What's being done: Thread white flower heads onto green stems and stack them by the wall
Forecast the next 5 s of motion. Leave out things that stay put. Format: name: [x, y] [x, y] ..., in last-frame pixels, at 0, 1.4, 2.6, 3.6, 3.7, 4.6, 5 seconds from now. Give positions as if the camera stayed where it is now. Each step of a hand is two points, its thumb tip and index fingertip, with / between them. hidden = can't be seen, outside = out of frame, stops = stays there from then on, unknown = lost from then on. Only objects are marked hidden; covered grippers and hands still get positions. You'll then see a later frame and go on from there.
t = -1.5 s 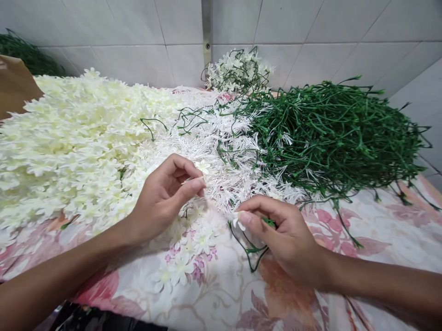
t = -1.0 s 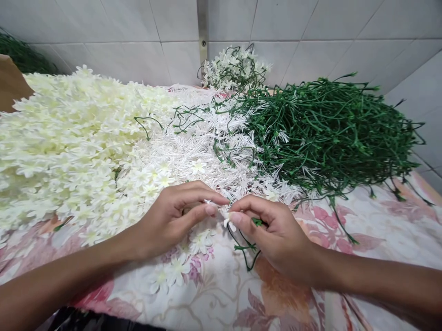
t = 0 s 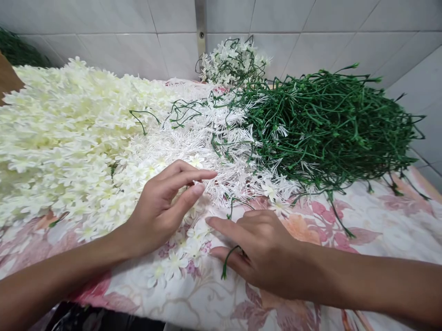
green branched stem: [230, 255] [248, 243] [245, 244] stops
white stamen tuft: [204, 184] [214, 203] [216, 213] [216, 215] [216, 214] [216, 211] [217, 214]
left hand: [203, 187]/[219, 178] [201, 203]/[221, 200] [212, 212]/[214, 210] [217, 219]/[217, 216] [217, 215]/[220, 218] [214, 207]/[217, 215] [213, 210]/[216, 219]
right hand: [214, 246]/[211, 230] [232, 209]/[234, 216] [234, 217]/[231, 220] [230, 212]/[232, 221] [229, 212]/[232, 221] [227, 220]/[224, 209] [228, 214]/[226, 218]

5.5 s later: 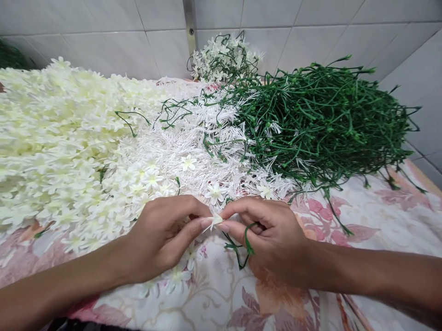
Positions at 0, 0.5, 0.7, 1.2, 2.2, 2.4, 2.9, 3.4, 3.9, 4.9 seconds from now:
left hand: [205, 219]/[210, 229] [206, 217]/[211, 230] [205, 217]/[211, 229] [206, 225]/[219, 225] [208, 218]/[212, 222] [207, 218]/[211, 221] [208, 218]/[217, 220] [208, 215]/[211, 217] [208, 215]/[214, 220] [208, 218]/[214, 227]
right hand: [221, 221]/[219, 227] [221, 218]/[219, 224] [221, 221]/[217, 226] [226, 223]/[222, 232] [225, 224]/[223, 230] [227, 225]/[223, 232] [224, 223]/[219, 226] [232, 219]/[228, 226] [228, 219]/[224, 222] [226, 220]/[219, 230]

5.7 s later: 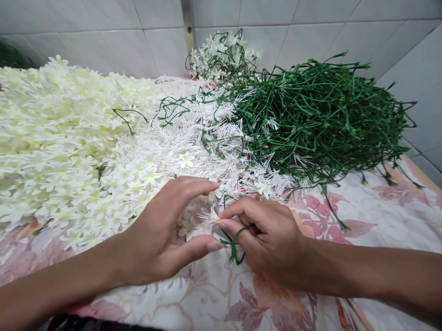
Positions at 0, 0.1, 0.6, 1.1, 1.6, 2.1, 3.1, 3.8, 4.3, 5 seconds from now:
green branched stem: [234, 244] [235, 246] [236, 246] [234, 240] [234, 257] stops
white flower head: [213, 218] [212, 221] [208, 212] [209, 210] [209, 211] [210, 216] stops
left hand: [217, 237]/[219, 191] [218, 236]/[224, 202] [205, 213]/[209, 213] [202, 208]/[215, 208] [199, 210]/[212, 209] [200, 209]/[206, 212] [200, 212]/[207, 219] [204, 213]/[210, 223] [210, 214]/[211, 223] [213, 214]/[210, 223]
right hand: [223, 217]/[222, 227] [222, 220]/[222, 230] [225, 216]/[218, 215] [226, 206]/[209, 209] [224, 222]/[237, 247] [220, 218]/[236, 239] [220, 220]/[230, 240] [225, 220]/[236, 242] stops

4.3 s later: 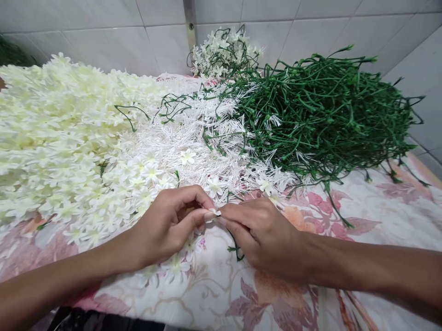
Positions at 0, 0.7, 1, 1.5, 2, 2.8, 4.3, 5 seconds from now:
green branched stem: [236, 248] [237, 249] [237, 248] [237, 243] [242, 236] [240, 231] [237, 244] [235, 248]
white flower head: [215, 213] [213, 213] [213, 212] [213, 206] [244, 186] [227, 225] [244, 200] [238, 213]
white stamen tuft: hidden hidden hidden [203, 204] [243, 184] hidden [243, 197] [237, 211]
white flower head: [215, 186] [215, 186] [215, 186] [215, 186] [215, 186] hidden [219, 215] [216, 222]
left hand: [211, 209]/[213, 218] [214, 210]/[211, 218] [213, 209]/[211, 218] [212, 213]/[217, 201] [196, 195]/[203, 187] [187, 179]/[190, 178] [213, 211]/[216, 210] [215, 211]/[210, 208]
right hand: [225, 217]/[236, 241] [225, 218]/[236, 240] [224, 216]/[235, 238] [224, 212]/[238, 234] [238, 194]/[250, 215] [232, 216]/[228, 220] [216, 209]/[238, 222] [224, 223]/[239, 236]

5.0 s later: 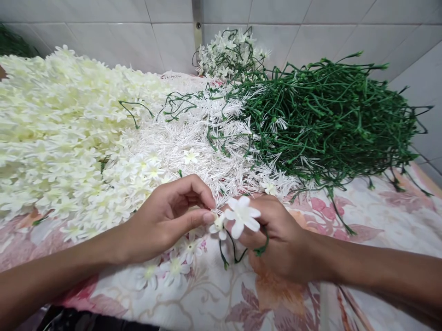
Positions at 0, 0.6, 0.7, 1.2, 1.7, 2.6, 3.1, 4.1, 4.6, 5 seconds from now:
green branched stem: [238, 252] [236, 249] [236, 250] [239, 263] [237, 259] [233, 250] [233, 248] stops
white flower head: [242, 216] [238, 204] [236, 216] [236, 244] [232, 233] [244, 227] [243, 208] [242, 199] [245, 195] [245, 193]
white stamen tuft: [240, 214] [238, 202] [236, 215] [236, 246] [231, 236] [245, 229] [243, 207] [241, 198] [244, 194] [244, 192]
white flower head: [219, 225] [204, 210] [198, 203] [211, 220] [216, 219] [221, 209] [222, 212] [216, 205] [213, 202] [220, 204]
left hand: [219, 213]/[213, 210] [208, 198]/[209, 187] [205, 195]/[206, 187] [207, 208]/[210, 209] [217, 222]/[229, 216] [213, 213]/[222, 204] [212, 210]/[229, 207] [211, 212]/[217, 198] [205, 199]/[214, 194] [210, 204]/[220, 198]
right hand: [226, 226]/[242, 241] [229, 206]/[239, 229] [228, 213]/[236, 237] [232, 232]/[230, 247] [233, 222]/[243, 249] [227, 217]/[238, 240] [226, 212]/[244, 230] [221, 217]/[247, 223] [221, 204]/[242, 218] [228, 202]/[237, 220]

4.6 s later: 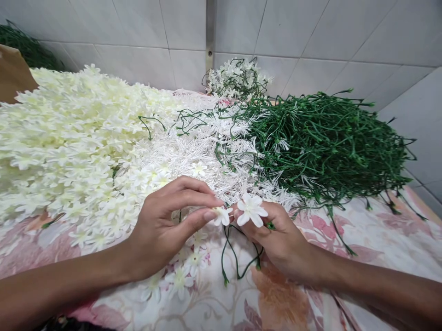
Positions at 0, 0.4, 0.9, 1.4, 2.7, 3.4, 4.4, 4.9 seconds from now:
white flower head: [251, 210] [252, 208] [247, 224] [242, 218] [259, 189] [239, 211] [243, 194] [246, 248]
white stamen tuft: [251, 209] [252, 207] [246, 224] [242, 217] [259, 187] [239, 210] [243, 192] [229, 206]
white flower head: [222, 215] [228, 217] [230, 219] [226, 221] [216, 205] hidden [223, 214] [212, 201]
left hand: [215, 211]/[223, 207] [219, 216]/[229, 211] [221, 218]/[230, 213] [220, 217]/[227, 219] [217, 207]/[227, 205] [214, 219]/[229, 226] [220, 215]/[222, 215] [212, 199]/[213, 200]
right hand: [230, 217]/[247, 232] [239, 217]/[243, 234] [223, 232]/[244, 241] [222, 227]/[239, 240] [241, 202]/[246, 226] [223, 225]/[235, 231] [231, 210]/[235, 221] [226, 240]/[253, 239]

